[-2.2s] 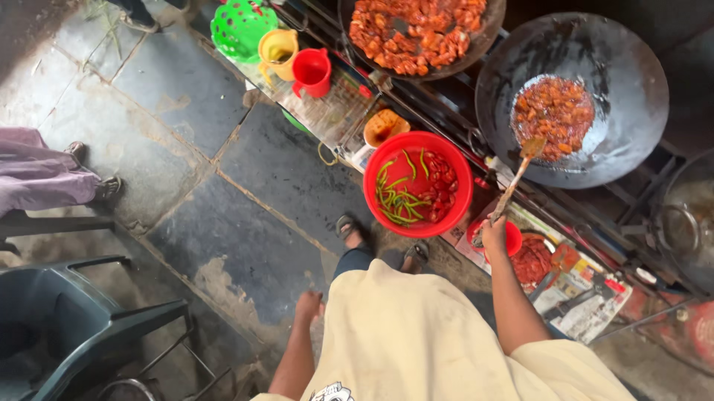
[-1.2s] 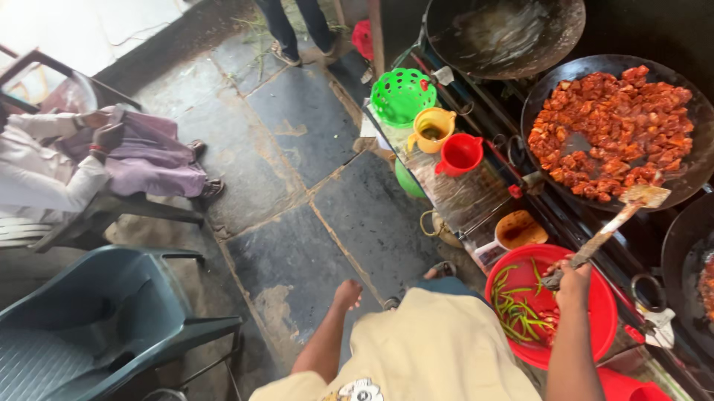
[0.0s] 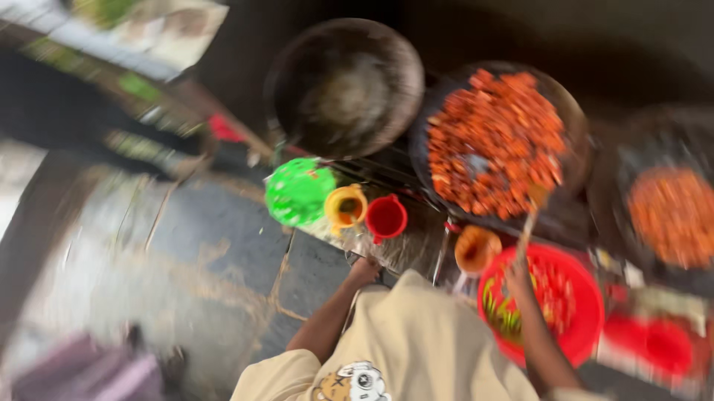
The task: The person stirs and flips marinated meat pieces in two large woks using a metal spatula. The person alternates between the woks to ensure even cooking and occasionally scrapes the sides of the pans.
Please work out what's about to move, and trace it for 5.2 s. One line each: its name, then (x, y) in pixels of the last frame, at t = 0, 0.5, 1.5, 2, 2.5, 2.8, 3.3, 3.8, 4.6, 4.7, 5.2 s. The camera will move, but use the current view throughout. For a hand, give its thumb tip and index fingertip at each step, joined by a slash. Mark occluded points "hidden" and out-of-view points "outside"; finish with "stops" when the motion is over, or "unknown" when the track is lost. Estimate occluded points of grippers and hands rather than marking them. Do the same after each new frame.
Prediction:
long-handled metal spatula: (527, 232) (593, 235) (586, 174) (557, 198) (583, 186) (550, 217) (579, 167) (544, 178) (520, 150) (532, 136) (595, 227)
metal ring-shaped wok tongs: (446, 199) (446, 199) (452, 215) (461, 220) (458, 216) (460, 202) (458, 209) (457, 208) (454, 201) (451, 199) (458, 195)
large heap of red marinated meat pieces: (496, 143) (496, 143) (530, 135) (537, 140) (530, 143) (535, 123) (538, 131) (536, 127) (543, 114) (537, 112) (550, 114)
left hand: (385, 262)/(383, 265) (420, 261)/(422, 261) (456, 236)/(454, 226) (436, 248)/(436, 256) (441, 243)/(442, 254) (449, 242)/(448, 252) (442, 241)/(440, 249) (444, 246)/(443, 249) (444, 253)/(445, 249) (442, 250)/(443, 246) (437, 233)/(441, 233)
right hand: (506, 260)/(515, 244) (572, 282)/(588, 266) (612, 187)/(602, 177) (582, 227)/(570, 220) (612, 190)/(604, 183) (578, 231)/(566, 220) (604, 168)/(594, 163) (564, 196)/(556, 190) (538, 175)/(530, 168) (550, 162)/(543, 149) (621, 238)/(613, 227)

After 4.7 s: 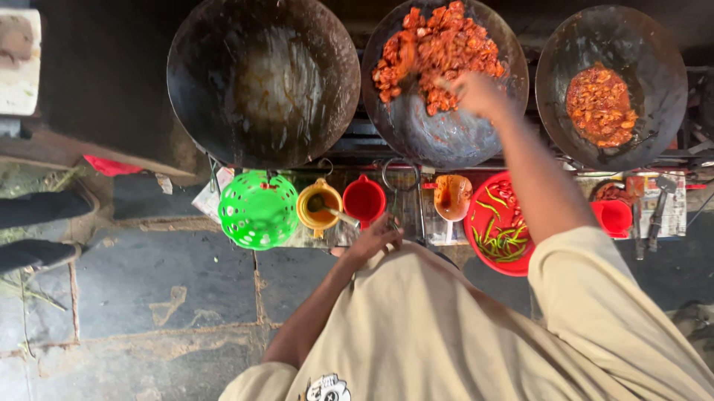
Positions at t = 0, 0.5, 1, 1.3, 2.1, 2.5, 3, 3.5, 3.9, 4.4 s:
long-handled metal spatula: (438, 81) (519, 152) (513, 152) (501, 152) (541, 105) (486, 99) (473, 65) (489, 174) (415, 110) (471, 91)
metal ring-shaped wok tongs: (398, 186) (401, 181) (386, 182) (389, 184) (384, 191) (382, 189) (377, 185) (375, 195) (381, 193) (383, 189)
large heap of red marinated meat pieces: (438, 56) (452, 55) (452, 55) (452, 55) (452, 55) (435, 63) (419, 65) (412, 74) (418, 60) (429, 59)
left hand: (400, 230)/(397, 224) (388, 217)/(390, 212) (375, 224)/(375, 214) (382, 224)/(378, 207) (363, 220)/(369, 216) (359, 219)/(366, 216) (353, 211)/(361, 207) (357, 223)/(361, 221) (378, 232)/(373, 232) (380, 223)/(375, 225)
right hand: (464, 103)/(453, 91) (543, 155)/(533, 147) (530, 160)/(517, 150) (524, 149)/(513, 150) (568, 113)/(545, 111) (527, 105)/(507, 105) (501, 70)/(491, 73) (513, 193)/(519, 195) (422, 144)/(417, 117) (492, 111)/(486, 100)

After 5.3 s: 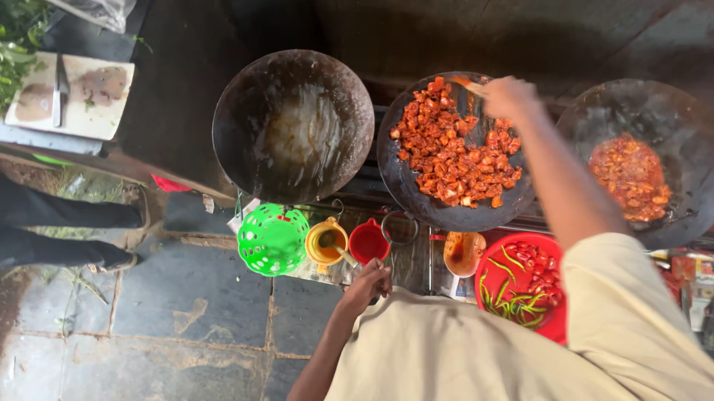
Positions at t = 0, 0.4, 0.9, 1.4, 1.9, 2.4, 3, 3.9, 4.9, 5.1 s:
long-handled metal spatula: (476, 89) (492, 166) (443, 148) (425, 131) (444, 111) (474, 118) (509, 114) (537, 224) (484, 189) (504, 216)
metal ring-shaped wok tongs: (395, 237) (387, 236) (385, 237) (387, 234) (385, 230) (387, 230) (384, 229) (367, 223) (375, 225) (381, 235)
large heap of red marinated meat pieces: (452, 150) (451, 169) (457, 172) (458, 177) (459, 180) (462, 183) (464, 177) (459, 175) (452, 146) (454, 155)
left hand: (386, 269)/(381, 271) (369, 259)/(368, 264) (359, 257)/(360, 262) (353, 245)/(355, 248) (354, 246)/(355, 246) (354, 247)/(354, 247) (351, 242)/(350, 243) (342, 244)/(342, 249) (360, 253)/(356, 255) (365, 259)/(360, 263)
right hand: (495, 106)/(488, 101) (507, 176)/(494, 169) (468, 177)/(449, 153) (441, 146)/(440, 145) (463, 130)/(458, 128) (490, 134)/(482, 124) (511, 134)/(514, 121) (578, 257)/(556, 236) (501, 219)/(493, 201) (515, 249)/(515, 236)

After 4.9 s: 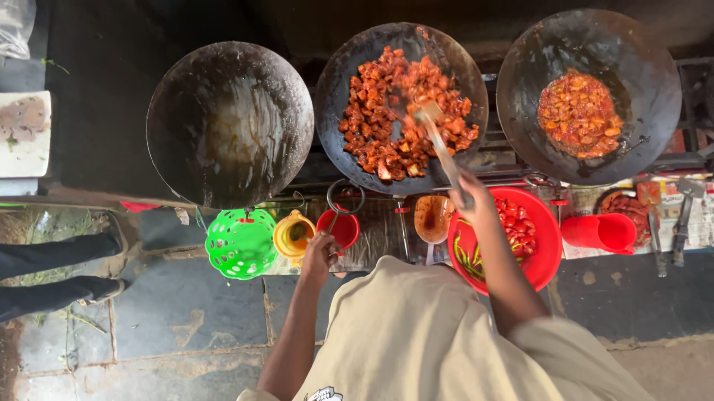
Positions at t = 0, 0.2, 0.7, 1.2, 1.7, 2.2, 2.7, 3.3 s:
long-handled metal spatula: (442, 153) (466, 178) (409, 126) (477, 166) (411, 142) (450, 144) (453, 165) (473, 186)
metal ring-shaped wok tongs: (340, 207) (348, 217) (350, 214) (353, 210) (355, 211) (367, 214) (370, 225) hidden
large heap of red marinated meat pieces: (404, 115) (408, 123) (411, 114) (415, 119) (411, 111) (414, 113) (417, 108) (398, 114)
left hand: (329, 237)/(326, 240) (335, 243)/(331, 247) (333, 236)/(329, 240) (328, 231)/(329, 233) (334, 234)/(332, 235) (365, 240)/(372, 240) (369, 247)/(371, 248) (343, 236)/(343, 235)
right hand: (462, 180)/(453, 164) (482, 208)/(480, 196) (424, 149)/(418, 137) (510, 178)/(489, 166) (443, 168)/(421, 149) (478, 160)/(464, 152) (472, 186)/(467, 166) (484, 229)/(478, 226)

